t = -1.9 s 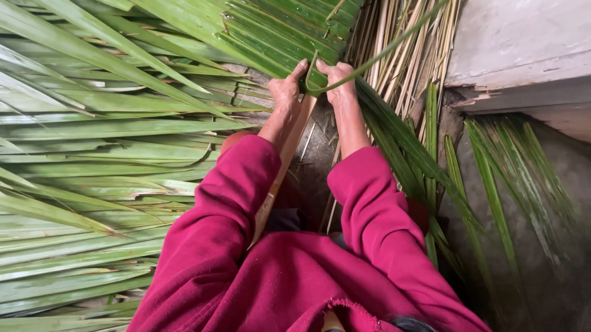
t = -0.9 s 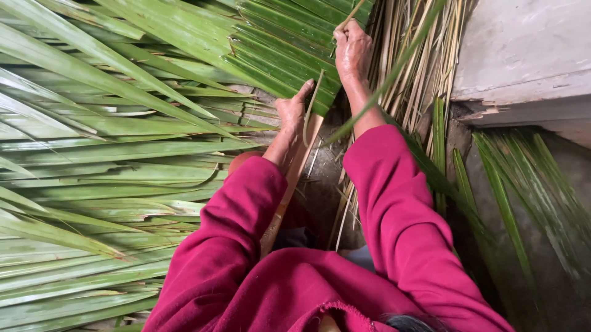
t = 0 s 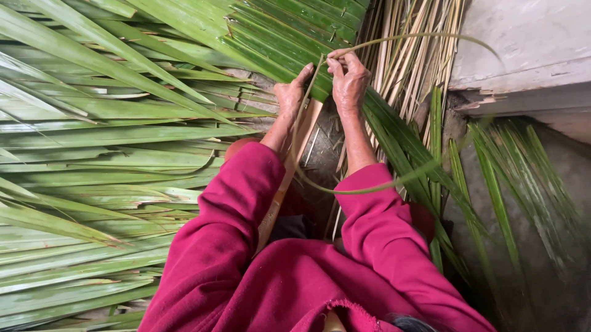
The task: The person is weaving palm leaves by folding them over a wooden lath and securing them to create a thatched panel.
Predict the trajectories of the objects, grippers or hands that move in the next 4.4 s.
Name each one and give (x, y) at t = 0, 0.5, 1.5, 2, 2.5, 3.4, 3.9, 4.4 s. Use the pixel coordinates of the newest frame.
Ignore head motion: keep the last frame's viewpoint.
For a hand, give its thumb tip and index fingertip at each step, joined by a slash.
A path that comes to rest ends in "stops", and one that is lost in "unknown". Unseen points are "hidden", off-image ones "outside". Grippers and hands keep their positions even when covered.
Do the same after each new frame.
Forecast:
palm leaf thatch panel on wooden lath: (291, 39) (290, 39) (303, 28) (303, 21) (301, 22) (304, 25) (307, 23) (300, 24)
long thin green binding strip: (429, 166) (393, 178) (303, 182) (311, 219) (318, 55) (337, 169) (344, 174) (346, 171)
left hand: (309, 67)/(309, 81) (309, 67)/(310, 76) (316, 69)/(314, 76) (319, 67)/(308, 66) (316, 64)/(306, 62) (320, 62)/(308, 60) (322, 61)/(309, 58) (317, 59)/(306, 58)
right hand: (330, 62)/(329, 57) (328, 61)/(325, 58) (340, 62)/(341, 60) (328, 95)/(335, 73) (365, 104)/(352, 89) (345, 95)/(349, 84) (336, 86)/(342, 72) (340, 76)/(347, 62)

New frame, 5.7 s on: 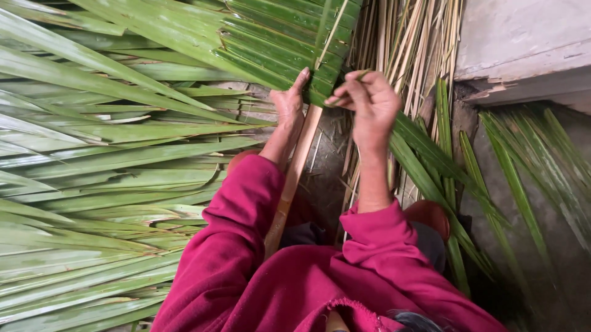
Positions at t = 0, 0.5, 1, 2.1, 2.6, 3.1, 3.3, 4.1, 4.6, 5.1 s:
long thin green binding strip: (331, 28) (347, 66) (332, 34) (323, 20) (324, 27) (320, 21) (320, 20) (326, 27) (330, 24) (339, 22)
right hand: (354, 77)/(353, 75) (369, 43)/(366, 27) (332, 38)/(332, 32) (317, 39)/(321, 34) (340, 71)/(330, 56) (315, 40)/(315, 45) (314, 44)/(316, 46) (303, 93)/(310, 89) (308, 92)/(312, 94) (314, 96)/(318, 98)

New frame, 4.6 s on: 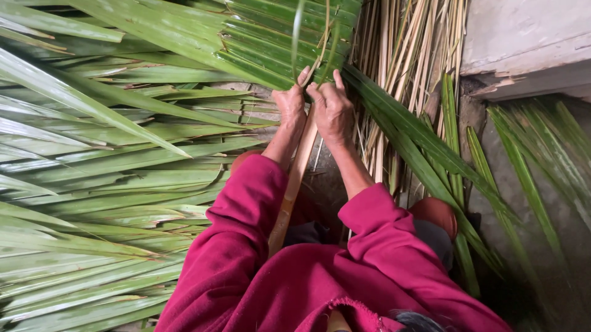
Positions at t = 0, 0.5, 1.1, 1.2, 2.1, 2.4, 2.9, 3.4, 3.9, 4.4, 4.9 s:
long thin green binding strip: (326, 28) (335, 25) (345, 16) (336, 31) (345, 13) (360, 9) (333, 24) (368, 70) (361, 78) (367, 89) (369, 90)
left hand: (308, 75)/(294, 74) (309, 74)/(296, 72) (312, 73)/(300, 73) (311, 74)/(300, 74) (314, 70)/(302, 71) (309, 76)/(302, 83) (307, 80)/(303, 89) (298, 86)/(303, 53) (309, 90)/(307, 59) (303, 87)/(307, 58) (305, 85)/(309, 58)
right hand: (306, 94)/(310, 96) (312, 98)/(316, 100) (310, 105)/(316, 102) (306, 102)/(313, 93) (313, 105)/(314, 103) (314, 93)/(310, 90) (316, 97)/(312, 96) (312, 94)/(311, 96) (309, 107)/(310, 103) stops

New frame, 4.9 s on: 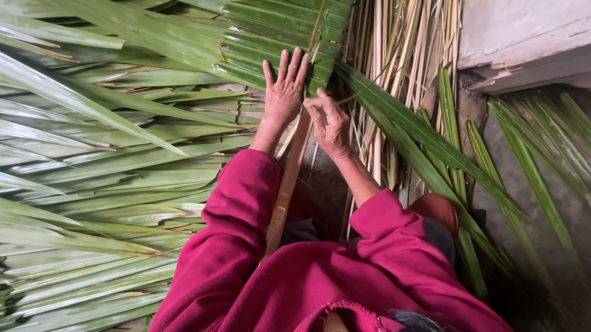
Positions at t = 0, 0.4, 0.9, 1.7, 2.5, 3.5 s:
long thin green binding strip: (365, 85) (366, 65) (379, 78) (365, 69) (380, 66) (313, 52)
left hand: (302, 83)/(305, 55) (303, 88)/(306, 56) (305, 87)/(305, 56) (303, 89)/(306, 58) (301, 99)/(308, 60) (302, 89)/(307, 61)
right hand: (304, 107)/(306, 103) (309, 101)/(306, 102) (305, 103)/(307, 96) (316, 89)/(306, 92) (314, 103)/(304, 108) (290, 122)/(285, 129)

